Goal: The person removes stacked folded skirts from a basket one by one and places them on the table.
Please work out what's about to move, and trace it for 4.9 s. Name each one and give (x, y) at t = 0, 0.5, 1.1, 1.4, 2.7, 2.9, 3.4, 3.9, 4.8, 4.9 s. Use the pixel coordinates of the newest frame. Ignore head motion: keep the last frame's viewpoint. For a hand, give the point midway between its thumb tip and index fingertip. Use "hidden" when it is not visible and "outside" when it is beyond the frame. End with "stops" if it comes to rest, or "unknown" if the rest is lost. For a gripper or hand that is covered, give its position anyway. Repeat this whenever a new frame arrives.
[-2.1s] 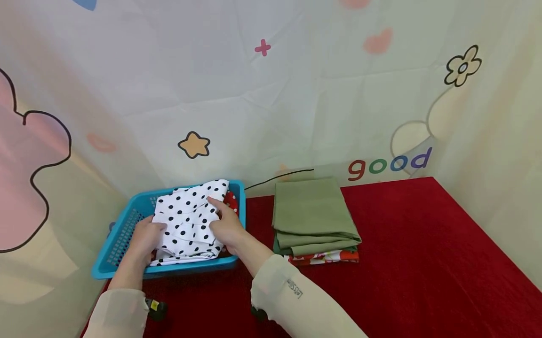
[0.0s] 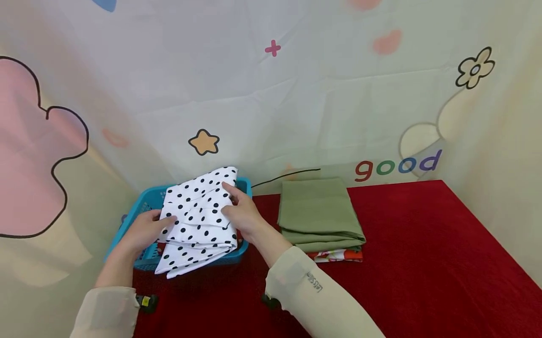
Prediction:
white skirt with black polka dots: (198, 221) (200, 219) (200, 210) (205, 206) (234, 207) (240, 207) (255, 207) (268, 207) (296, 202) (300, 203)
left hand: (184, 213) (190, 220) (192, 204) (194, 203) (208, 191) (214, 190) (229, 189) (242, 190) (271, 187) (275, 188)
right hand: (227, 194) (221, 188) (222, 180) (230, 178) (268, 183) (273, 183) (287, 183) (300, 184) (326, 181) (330, 181)

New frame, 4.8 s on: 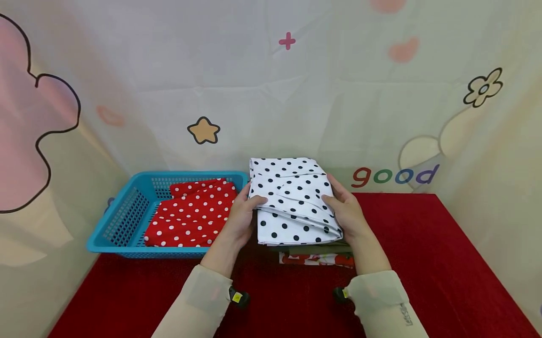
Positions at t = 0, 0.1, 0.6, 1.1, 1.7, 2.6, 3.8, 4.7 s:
white skirt with black polka dots: (292, 202) (296, 203) (312, 205) (314, 213) (314, 220) stops
left hand: (268, 185) (272, 186) (284, 187) (286, 199) (288, 211) (285, 210) (284, 209) (280, 206)
right hand: (324, 183) (328, 184) (341, 191) (342, 199) (337, 209) (336, 215) (336, 215) (343, 208)

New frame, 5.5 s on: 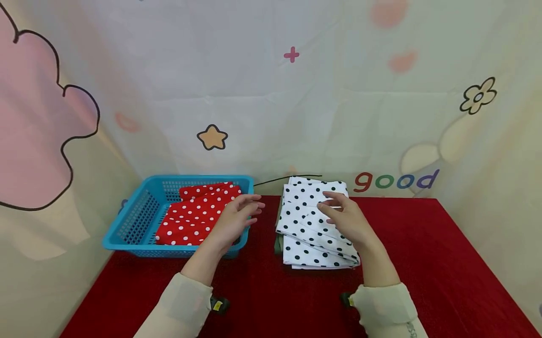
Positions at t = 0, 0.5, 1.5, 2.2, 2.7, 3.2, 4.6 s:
left hand: (264, 199) (235, 198) (200, 200) (195, 203) (185, 204) (185, 210) (191, 211)
right hand: (319, 197) (288, 199) (240, 201) (230, 202) (220, 208) (218, 212) (218, 216)

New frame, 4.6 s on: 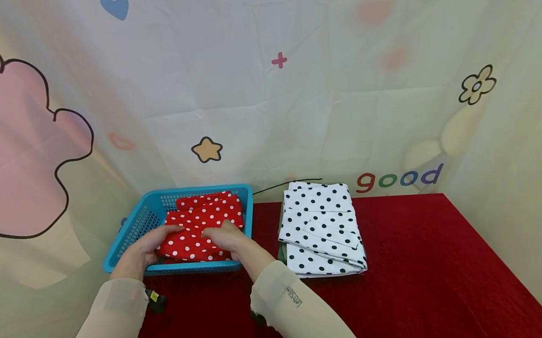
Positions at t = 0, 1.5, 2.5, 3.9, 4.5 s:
red skirt with white polka dots: (202, 227) (200, 227) (186, 219) (200, 213) (217, 211)
left hand: (191, 224) (191, 223) (171, 210) (186, 207) (204, 206)
right hand: (217, 227) (220, 223) (224, 212) (238, 196) (254, 195)

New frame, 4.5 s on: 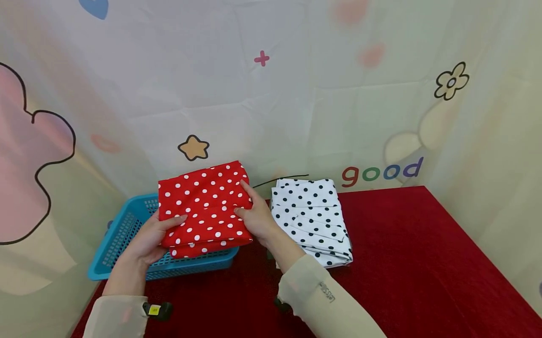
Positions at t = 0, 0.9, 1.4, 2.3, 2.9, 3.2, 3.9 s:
red skirt with white polka dots: (204, 209) (234, 204) (252, 203) (279, 204) (294, 206) (299, 207) (305, 213)
left hand: (191, 205) (219, 200) (237, 198) (260, 196) (273, 197) (274, 196) (275, 205)
right hand: (241, 193) (268, 188) (284, 187) (306, 190) (322, 192) (327, 192) (331, 204)

